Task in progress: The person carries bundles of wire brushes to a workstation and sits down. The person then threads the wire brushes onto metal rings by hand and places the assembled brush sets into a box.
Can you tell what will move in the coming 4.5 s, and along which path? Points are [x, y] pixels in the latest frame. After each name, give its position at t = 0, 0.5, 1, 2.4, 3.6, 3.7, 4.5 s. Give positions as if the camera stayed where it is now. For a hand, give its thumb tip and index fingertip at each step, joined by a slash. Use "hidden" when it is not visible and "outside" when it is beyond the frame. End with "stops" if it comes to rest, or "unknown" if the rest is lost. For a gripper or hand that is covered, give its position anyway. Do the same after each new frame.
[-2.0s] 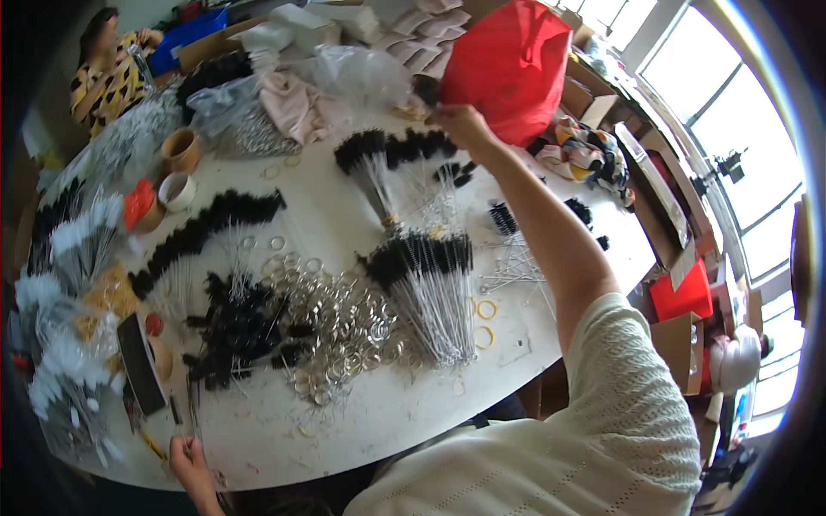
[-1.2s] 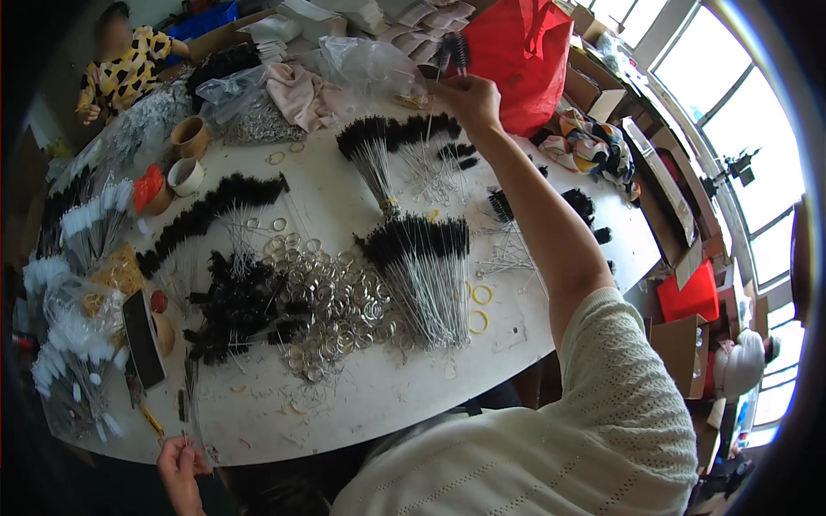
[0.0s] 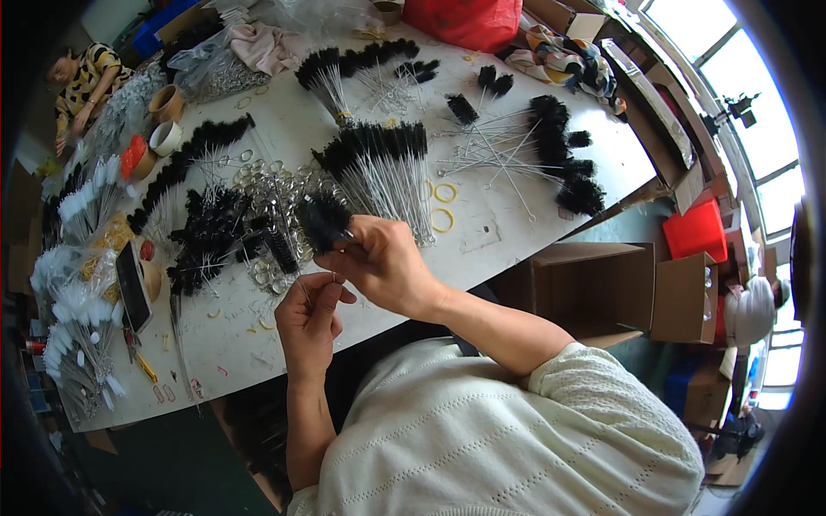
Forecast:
bunch of black wire brushes: [330, 230] [381, 179] [422, 148] [371, 293] [372, 306] [368, 309] [435, 241]
black wire brush: [290, 264] [316, 247] [300, 254] hidden hidden hidden hidden
metal ring: hidden hidden hidden hidden [280, 313] [284, 313] [322, 331]
left hand: [333, 284]/[337, 279] [338, 261]/[349, 254] [307, 274]/[323, 257] [347, 304]/[334, 291] [260, 316]/[277, 311] [264, 315]/[282, 311] [314, 335]/[308, 302]
right hand: [323, 252]/[343, 258] [374, 196]/[379, 200] [424, 167]/[436, 165] [332, 235]/[321, 250] [337, 309]/[331, 303] [332, 316]/[326, 311] [354, 330]/[335, 328]

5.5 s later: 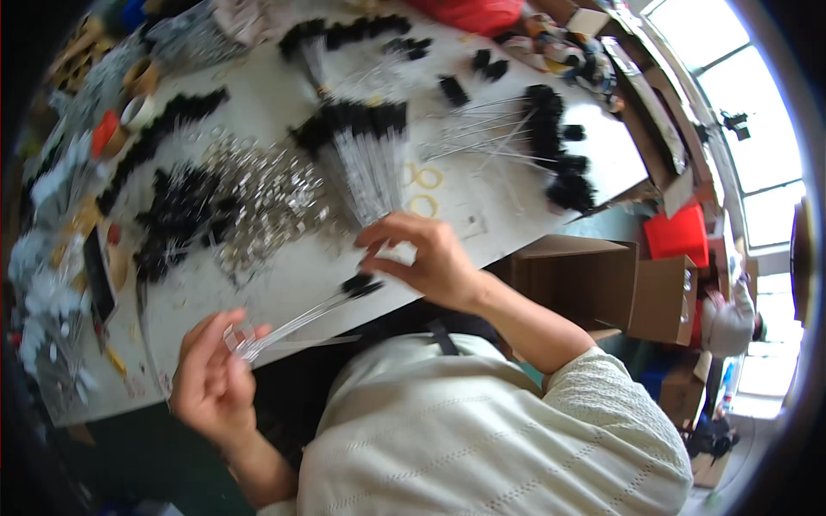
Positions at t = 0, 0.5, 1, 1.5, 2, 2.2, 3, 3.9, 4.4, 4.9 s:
bunch of black wire brushes: [316, 313] [276, 324] [238, 349] [182, 355] [166, 313] [165, 308] [175, 330] [132, 400] [219, 427] hidden
metal ring: [236, 339] [195, 348] [191, 371] [157, 366] [134, 308] [138, 314] [158, 323] [102, 411] [272, 387] hidden
left hand: [231, 354]/[218, 313] [186, 362]/[170, 330] [194, 387]/[172, 361] [161, 379]/[134, 353] [148, 319]/[109, 302] [149, 325]/[111, 308] [147, 326]/[145, 314] [76, 414]/[90, 402] [275, 400]/[259, 395] [259, 421]/[253, 405]
right hand: [375, 265]/[369, 245] [532, 168]/[521, 160] [229, 182]/[227, 181] [175, 212]/[163, 210] [179, 286]/[124, 303] [192, 289]/[136, 295] [209, 297]/[162, 305] [166, 389]/[152, 354] [281, 361]/[285, 359] [273, 345]/[276, 342]

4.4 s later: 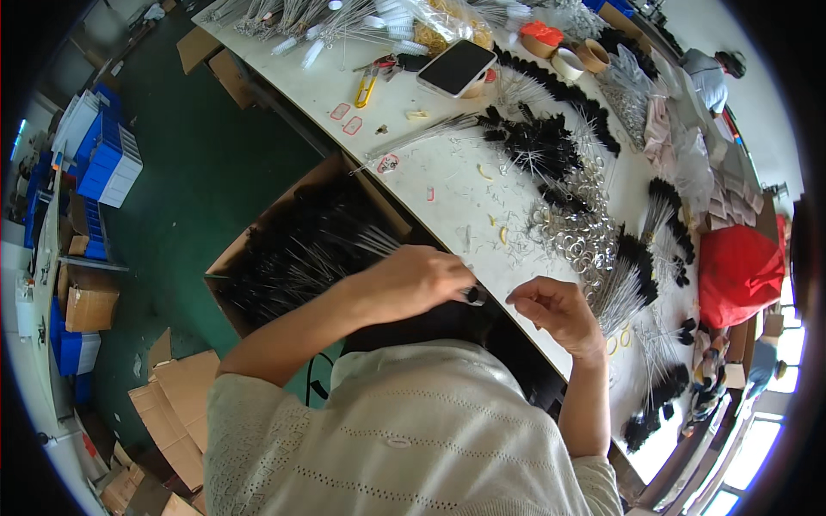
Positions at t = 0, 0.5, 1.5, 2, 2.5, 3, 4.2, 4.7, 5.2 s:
bunch of black wire brushes: hidden hidden [603, 185] [657, 182] [680, 239] [704, 264] [637, 282] [693, 279] [653, 274]
black wire brush: hidden hidden hidden hidden [508, 60] [594, 1] [398, 121] [548, 196] [577, 230]
left hand: [454, 301]/[458, 284] [384, 280]/[393, 267] [594, 135]/[584, 132] [545, 97]/[536, 91] [518, 79]/[510, 78] [583, 11]/[583, 12] [372, 136]/[378, 133] [526, 216]/[540, 206] [568, 257]/[574, 257]
right hand: [520, 301]/[514, 301] [520, 287]/[514, 286] [609, 179]/[610, 189] [660, 183]/[657, 186] [676, 238]/[675, 242] [697, 248]/[698, 248] [625, 290]/[626, 293] [686, 279]/[674, 275] [648, 271]/[637, 266]

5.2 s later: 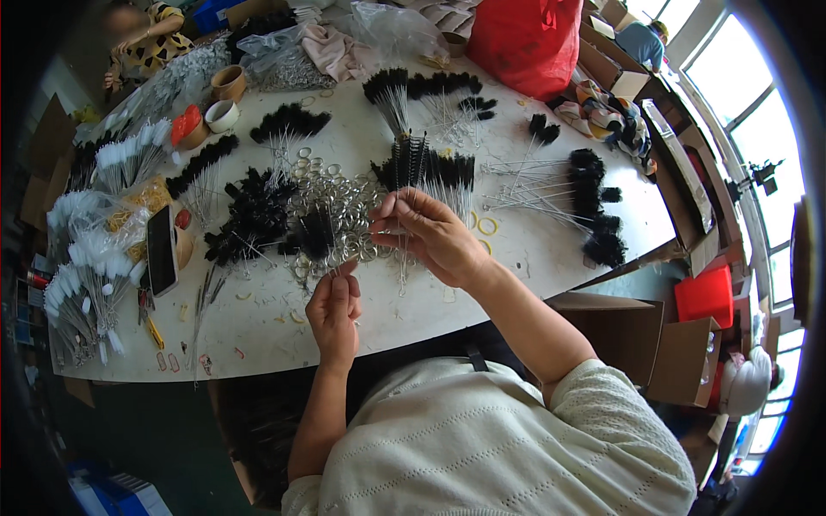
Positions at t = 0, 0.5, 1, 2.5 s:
bunch of black wire brushes: [408, 193] [371, 219] [437, 305] hidden
black wire brush: [323, 252] [349, 229] hidden hidden
left hand: [340, 280]/[350, 266] [392, 261]/[394, 255] [437, 285]/[442, 266] [258, 345]/[208, 331]
right hand: [401, 199]/[386, 211] [377, 233]/[367, 237] [444, 227]/[422, 233] [487, 290]/[491, 292]

